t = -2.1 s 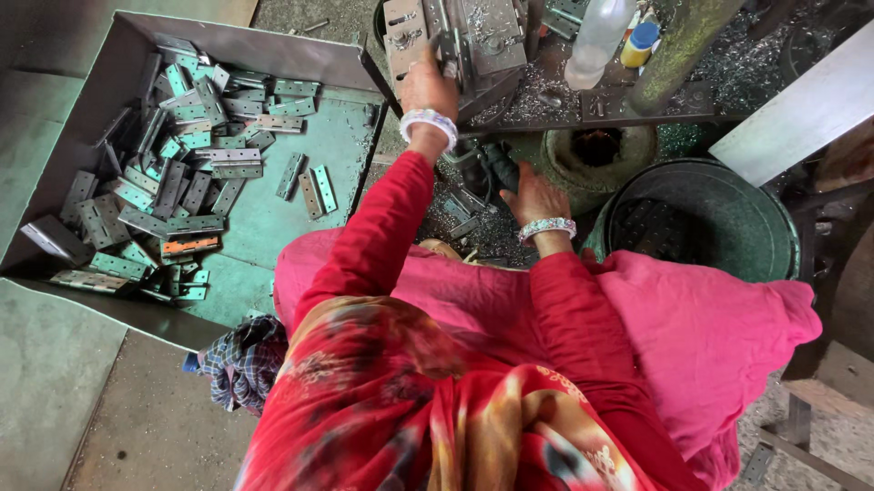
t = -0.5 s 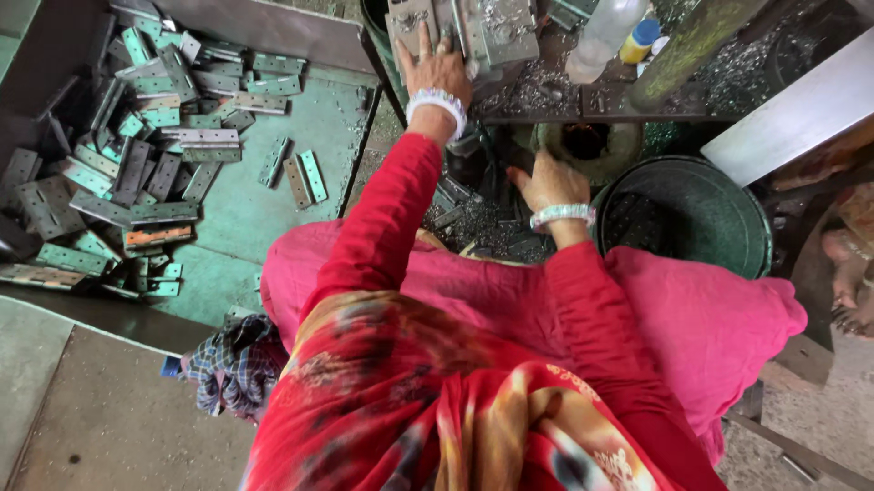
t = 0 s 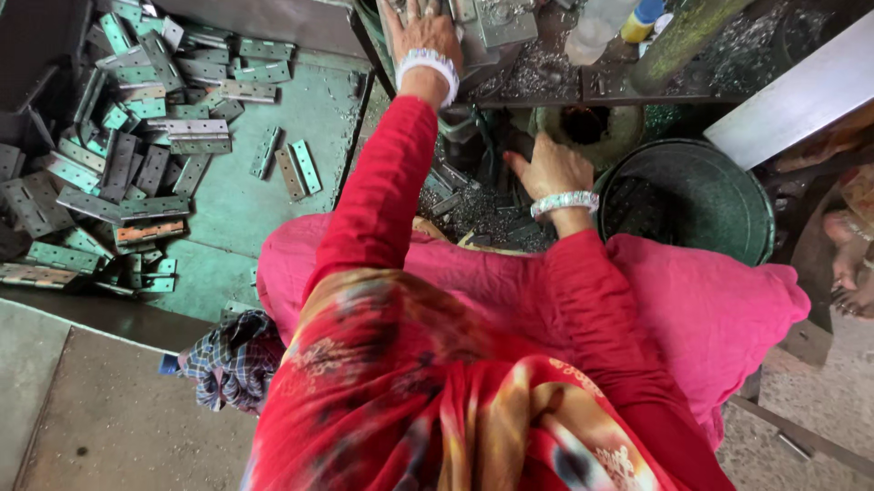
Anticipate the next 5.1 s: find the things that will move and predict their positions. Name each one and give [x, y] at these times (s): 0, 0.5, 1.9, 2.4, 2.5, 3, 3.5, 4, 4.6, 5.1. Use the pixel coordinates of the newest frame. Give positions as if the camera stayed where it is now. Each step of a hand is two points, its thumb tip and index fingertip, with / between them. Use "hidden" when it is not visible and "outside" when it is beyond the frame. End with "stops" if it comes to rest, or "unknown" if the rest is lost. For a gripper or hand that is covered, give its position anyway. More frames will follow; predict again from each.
black-wrapped drill press lever: [516, 142] [520, 140] [526, 127] [528, 126] [528, 124] [530, 122] [518, 143] [515, 146] [521, 149] [520, 153]
steel hinge: [452, 11] hidden [466, 60] [459, 11] [472, 9] [464, 31] [457, 32] [471, 12] stops
left hand: [452, 29]/[444, 9] [453, 35]/[455, 8] [473, 102]/[457, 56] [452, 34]/[437, 4] [487, 21]/[468, 15] [474, 46]/[454, 16] [467, 68]/[445, 56] [474, 40]/[457, 8] [476, 32]/[463, 6] [474, 31]/[464, 0]
right hand: [511, 164]/[542, 158] [517, 164]/[548, 161] [520, 152]/[546, 138] [523, 149]/[533, 145] [529, 145]/[535, 141] [532, 145]/[543, 144] [519, 159]/[538, 152] [514, 171]/[538, 168] [516, 168]/[543, 166] [515, 175]/[544, 173]

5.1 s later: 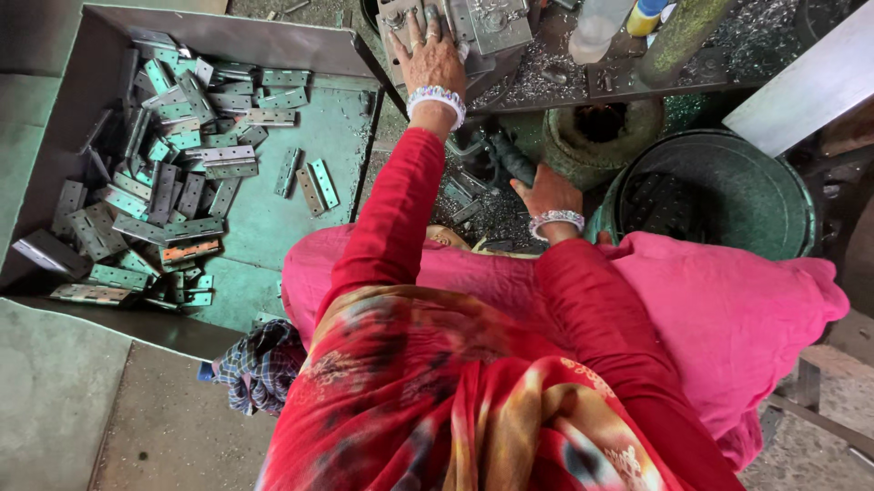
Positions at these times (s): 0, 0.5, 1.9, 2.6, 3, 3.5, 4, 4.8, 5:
black-wrapped drill press lever: [513, 158] [510, 159] [505, 143] [511, 143] [516, 147] [517, 153] stops
steel hinge with brownish leaf: [317, 188] [317, 188] [321, 166] [327, 145] [344, 163] [339, 159] [428, 38] [460, 34] [455, 34]
left hand: [457, 45]/[446, 17] [452, 36]/[437, 9] [341, 177]/[314, 168] [332, 157]/[319, 146] [347, 171]/[336, 162] [340, 160]/[333, 153] [433, 52]/[420, 31] [459, 64]/[450, 40] [453, 69]/[446, 46]
right hand: [510, 180]/[540, 176] [507, 182]/[536, 177] [507, 170]/[529, 134] [516, 170]/[535, 144] [521, 172]/[541, 151] [522, 176]/[542, 159] [522, 179]/[545, 164] stops

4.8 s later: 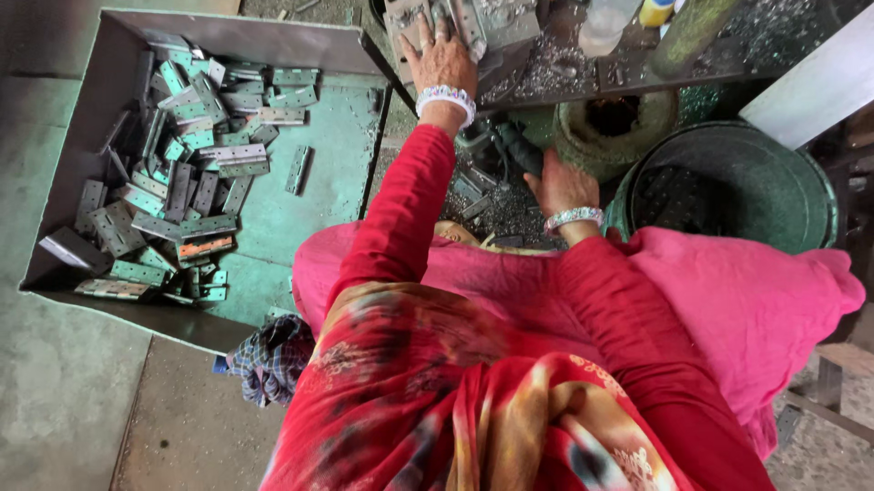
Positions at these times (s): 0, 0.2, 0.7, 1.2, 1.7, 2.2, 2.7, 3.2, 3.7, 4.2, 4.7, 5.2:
left hand: [462, 55]/[452, 31] [455, 61]/[448, 37] [466, 49]/[454, 31] [459, 59]/[454, 40] [460, 65]/[452, 35] [457, 73]/[448, 51] [466, 31]/[451, 8] [457, 46]/[451, 16] [458, 52]/[454, 20] [474, 65]/[456, 36] [460, 49]/[449, 17] [455, 28]/[445, 3]

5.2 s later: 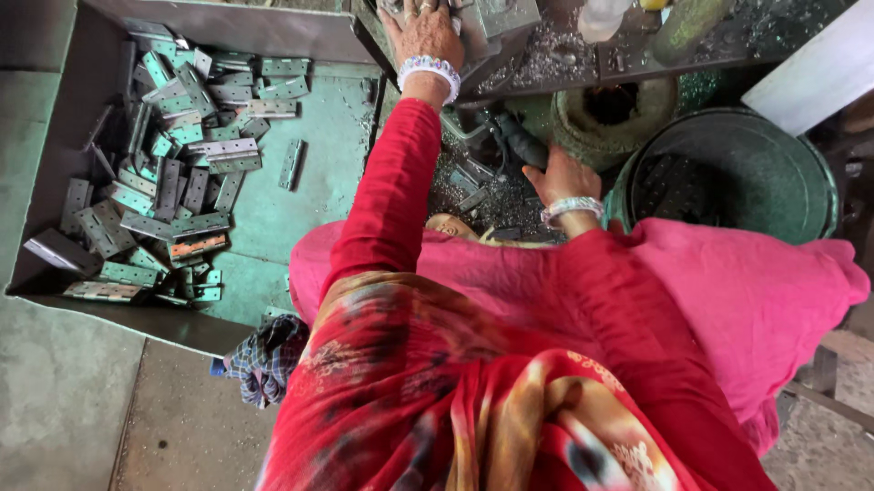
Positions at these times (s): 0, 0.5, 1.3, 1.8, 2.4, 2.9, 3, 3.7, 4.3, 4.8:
left hand: [453, 26]/outside [452, 11]/outside [462, 51]/[451, 26] [459, 42]/[452, 18] [458, 53]/[450, 22] [475, 103]/[453, 49] [468, 89]/[449, 35] [481, 62]/[450, 31] [465, 38]/[449, 12] [454, 61]/[446, 39]

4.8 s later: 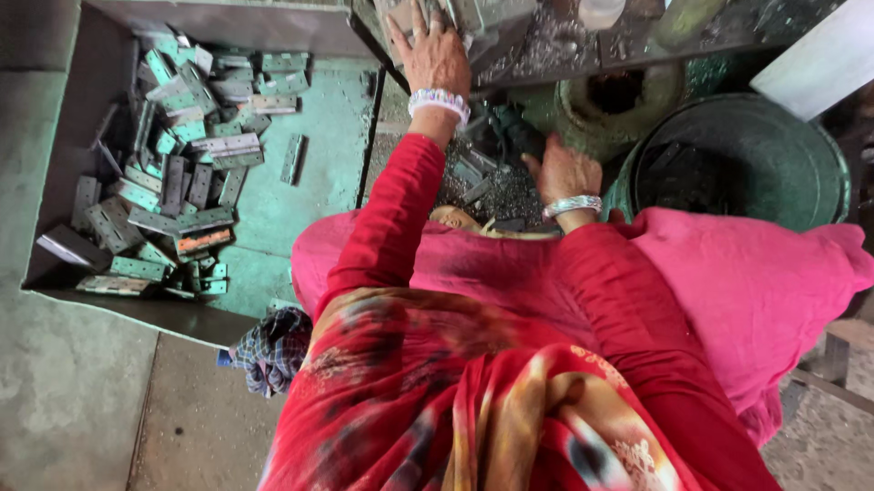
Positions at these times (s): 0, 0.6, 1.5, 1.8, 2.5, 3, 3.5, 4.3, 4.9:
steel hinge with brownish leaf: [466, 16] [466, 10] [464, 10] [463, 12] [461, 4] outside outside [458, 6] hidden
left hand: [451, 45]/[443, 22] [460, 50]/[453, 31] [460, 36]/[451, 15] [463, 53]/[456, 34] [456, 40]/[446, 15] [457, 39]/[452, 21] [457, 34]/outside [451, 24]/outside [446, 12]/outside
right hand: [523, 156]/[551, 147] [524, 158]/[553, 147] [524, 150]/[552, 136] [522, 139]/[548, 126] [525, 160]/[553, 152] [524, 157]/[553, 147] [524, 165]/[552, 156] stops

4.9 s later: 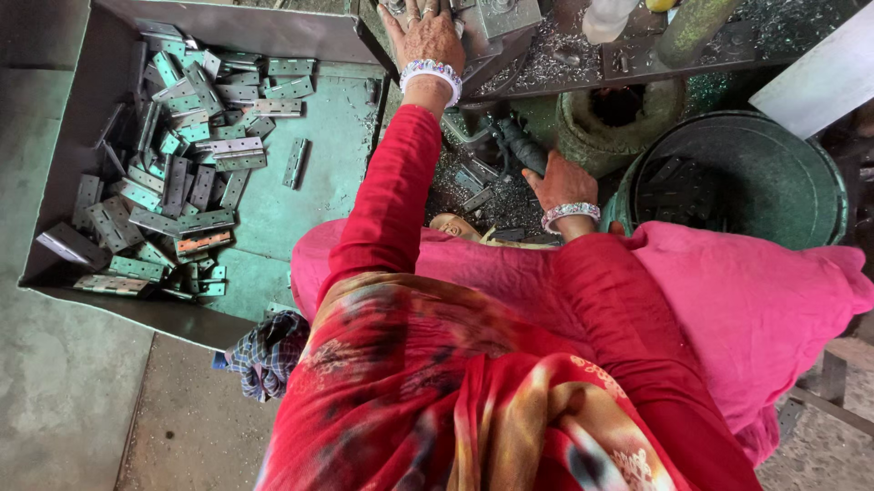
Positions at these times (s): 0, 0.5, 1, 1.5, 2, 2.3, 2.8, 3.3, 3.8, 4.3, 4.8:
folded grey steel hinge: [296, 162] [296, 162] [296, 162] [286, 154] [296, 157] [301, 152] [319, 147] [340, 145] stops
left hand: [452, 20]/outside [450, 10]/outside [361, 110]/[354, 89] [294, 168]/[271, 164] [315, 165]/[284, 163] [318, 161]/[295, 156] [325, 158]/[310, 154] [345, 156]/[327, 147] [344, 151]/[328, 141] [343, 154]/[331, 149] [338, 148]/[332, 141]
right hand: [522, 169]/[553, 162] [520, 165]/[551, 162] [522, 166]/[552, 156] [520, 161]/[551, 145] stops

